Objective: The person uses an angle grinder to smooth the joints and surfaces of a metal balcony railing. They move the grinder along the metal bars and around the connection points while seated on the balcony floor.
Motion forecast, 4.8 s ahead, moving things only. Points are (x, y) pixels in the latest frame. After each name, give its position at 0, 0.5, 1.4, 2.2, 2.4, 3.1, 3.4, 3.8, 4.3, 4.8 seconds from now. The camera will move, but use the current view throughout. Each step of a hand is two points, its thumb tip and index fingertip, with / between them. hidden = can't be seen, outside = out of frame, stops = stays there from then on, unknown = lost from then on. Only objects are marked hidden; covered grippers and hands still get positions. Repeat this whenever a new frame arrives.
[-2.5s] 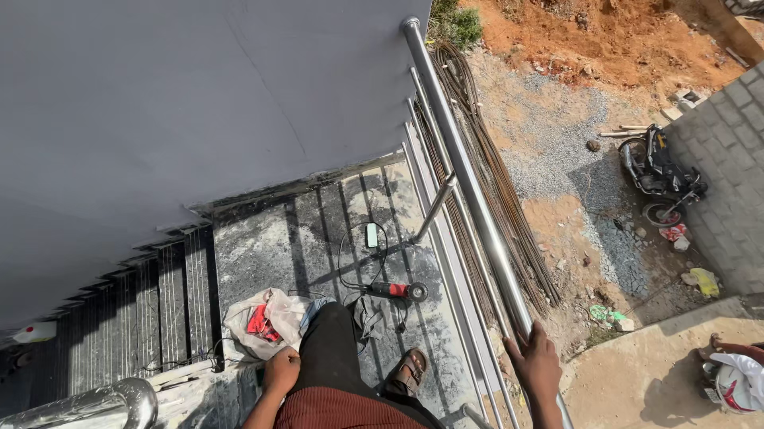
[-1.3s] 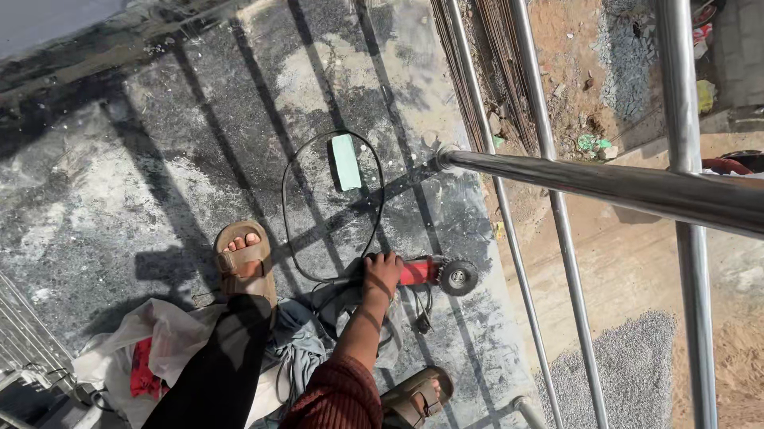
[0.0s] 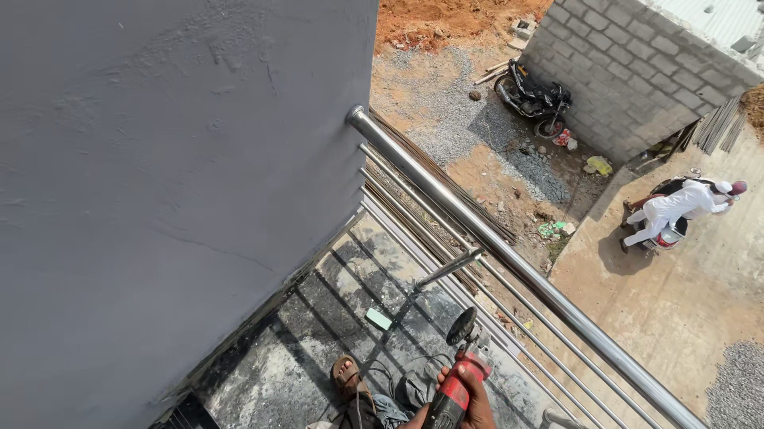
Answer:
red and black angle grinder: (460, 379) (422, 317) (397, 256) (378, 218) (383, 210) (358, 206) (347, 208) (357, 237) (373, 247) (393, 263)
left hand: (433, 373)/(457, 357) (394, 372)/(387, 329) (371, 275)/(372, 249) (359, 236)/(359, 211) (360, 226)/(360, 207) (330, 221)/(331, 191) (324, 222)/(322, 198) (326, 245)/(337, 216) (342, 240)/(355, 215) (367, 256)/(381, 232)
right hand: (463, 369)/(460, 363) (417, 310)/(418, 312) (395, 233)/(405, 235) (369, 196)/(389, 205) (373, 188)/(394, 199) (347, 182)/(359, 183) (335, 181)/(351, 186) (353, 209)/(364, 212) (371, 215)/(387, 228) (393, 229)/(411, 250)

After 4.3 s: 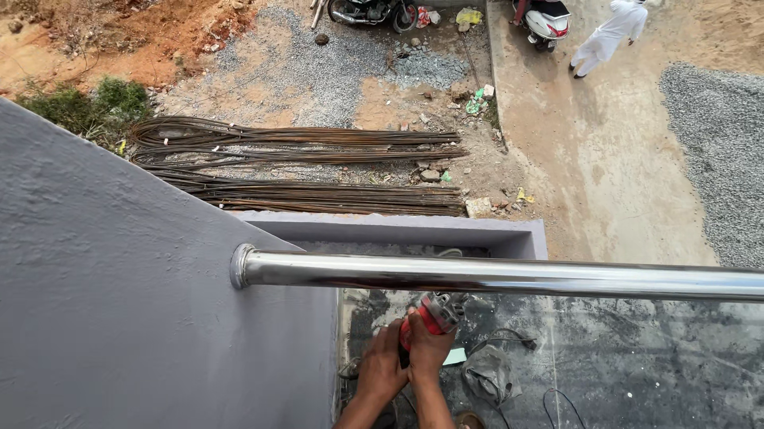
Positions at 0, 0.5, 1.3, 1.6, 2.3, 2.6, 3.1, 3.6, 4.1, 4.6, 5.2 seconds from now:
red and black angle grinder: (427, 321) (466, 322) (454, 292) (501, 284) (504, 277) (507, 284) (475, 272) (459, 282) (471, 307) (453, 313) (433, 274)
left hand: (405, 357)/(394, 320) (448, 359)/(436, 321) (468, 346)/(438, 302) (492, 347)/(463, 306) (502, 337)/(460, 284) (507, 344)/(471, 293) (492, 328)/(450, 284) (471, 322)/(443, 281) (464, 348)/(453, 308) (448, 344)/(433, 314) (420, 292)/(410, 270)
right hand: (412, 312)/(433, 305) (446, 312)/(474, 309) (438, 290)/(477, 282) (490, 276)/(525, 277) (495, 265)/(527, 270) (493, 277)/(530, 285) (467, 266)/(497, 263) (447, 274)/(480, 266) (459, 300)/(480, 293) (435, 309)/(460, 300) (411, 276)/(437, 264)

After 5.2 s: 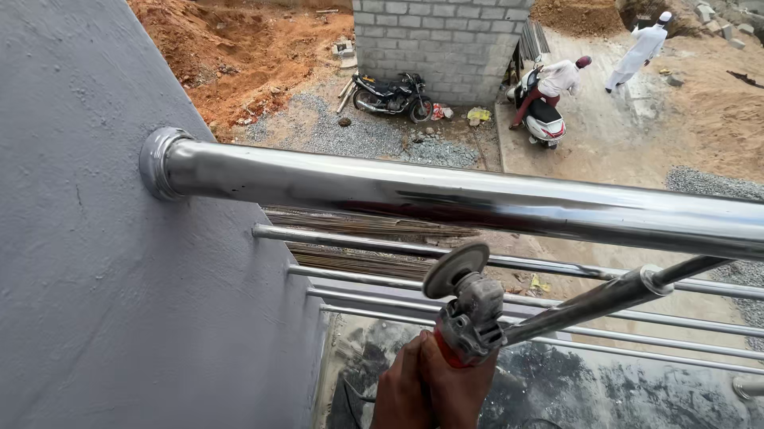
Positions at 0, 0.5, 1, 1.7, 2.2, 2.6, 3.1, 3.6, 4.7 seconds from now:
red and black angle grinder: (460, 337) (458, 342) (321, 315) (367, 319) (473, 358) (406, 339) (438, 364) (414, 366) (464, 372)
left hand: (441, 367)/(425, 332) (439, 382)/(420, 344) (351, 354)/(318, 334) (377, 360)/(347, 331) (457, 395)/(437, 356) (422, 377)/(398, 348) (440, 407)/(415, 368) (430, 403)/(403, 368) (461, 396)/(451, 368)
right hand: (427, 338)/(465, 322) (424, 344)/(458, 326) (299, 339)/(332, 308) (337, 334)/(374, 309) (439, 358)/(475, 343) (380, 358)/(414, 332) (413, 371)/(441, 354) (391, 376)/(421, 358) (447, 381)/(478, 369)

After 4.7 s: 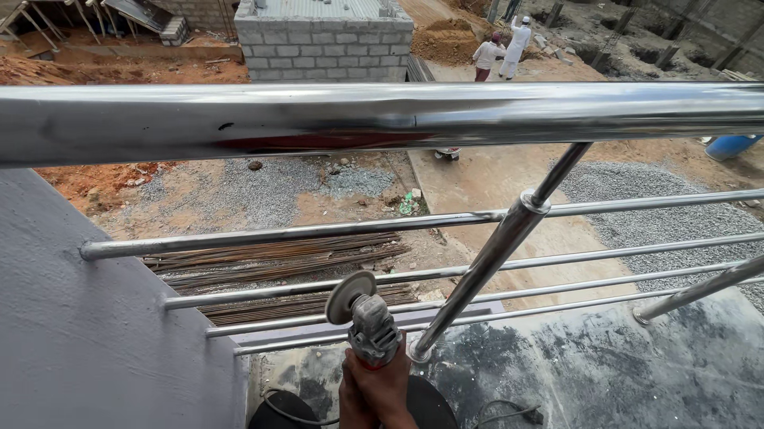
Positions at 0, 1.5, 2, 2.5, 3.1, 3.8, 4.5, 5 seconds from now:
red and black angle grinder: (374, 343) (416, 342) (364, 326) (374, 314) (372, 335) (350, 345) (263, 351) (337, 335)
left hand: (377, 370)/(365, 347) (420, 363)/(397, 345) (407, 341)/(385, 338) (409, 352)/(374, 342) (409, 366)/(376, 346) (412, 367)/(378, 351) (337, 383)/(306, 368) (353, 369)/(326, 345)
right hand: (354, 353)/(384, 334) (387, 347)/(421, 331) (351, 348)/(384, 311) (357, 338)/(396, 307) (357, 352)/(397, 317) (334, 367)/(368, 337) (246, 370)/(278, 340) (304, 353)/(344, 325)

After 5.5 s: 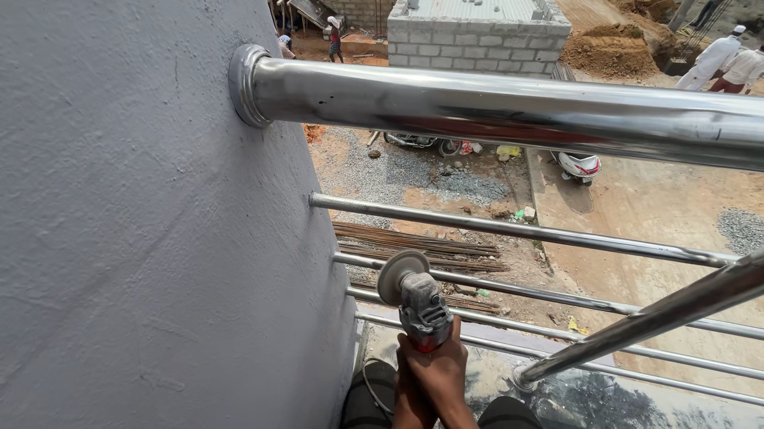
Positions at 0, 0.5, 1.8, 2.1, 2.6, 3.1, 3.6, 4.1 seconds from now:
red and black angle grinder: (425, 328) (369, 316) outside outside outside outside (479, 410) (475, 423)
light green polishing compound bar: hidden hidden outside outside outside (443, 381) (422, 375) (419, 381)
left hand: (445, 366)/(416, 334) (395, 353)/(362, 329) (470, 416)/(475, 402) outside/(504, 422) outside (444, 401)/(438, 381) (422, 396)/(416, 376) (424, 399)/(412, 376)
right hand: (401, 337)/(436, 321) (351, 330)/(378, 301) outside outside outside outside/(507, 425) (465, 419)/(467, 403) outside/(468, 412)

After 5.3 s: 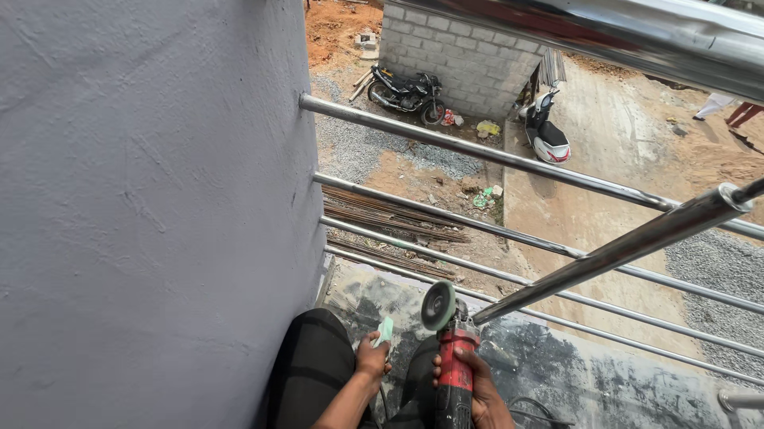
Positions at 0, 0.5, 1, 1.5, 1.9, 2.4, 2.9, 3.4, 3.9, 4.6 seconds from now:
red and black angle grinder: (457, 355) (464, 351) (364, 285) (370, 281) (343, 278) (359, 281) (404, 300) (403, 296) (358, 289) (365, 288)
light green polishing compound bar: (383, 331) (365, 349) hidden hidden hidden hidden hidden hidden hidden hidden
left hand: (390, 341)/(380, 332) (395, 344)/(374, 328) (375, 350)/(350, 312) (359, 336)/(339, 289) (350, 331)/(322, 293) (365, 329)/(338, 289) (396, 346)/(381, 310) (399, 341)/(380, 308) (376, 336)/(348, 313) (388, 329)/(354, 303)
right hand: (457, 350)/(443, 346) (455, 354)/(456, 351) (351, 287)/(356, 276) (358, 280)/(362, 279) (330, 278)/(339, 275) (343, 279)/(356, 274) (391, 296)/(402, 296) (387, 293)/(406, 291) (343, 296)/(368, 280) (350, 299)/(372, 284)

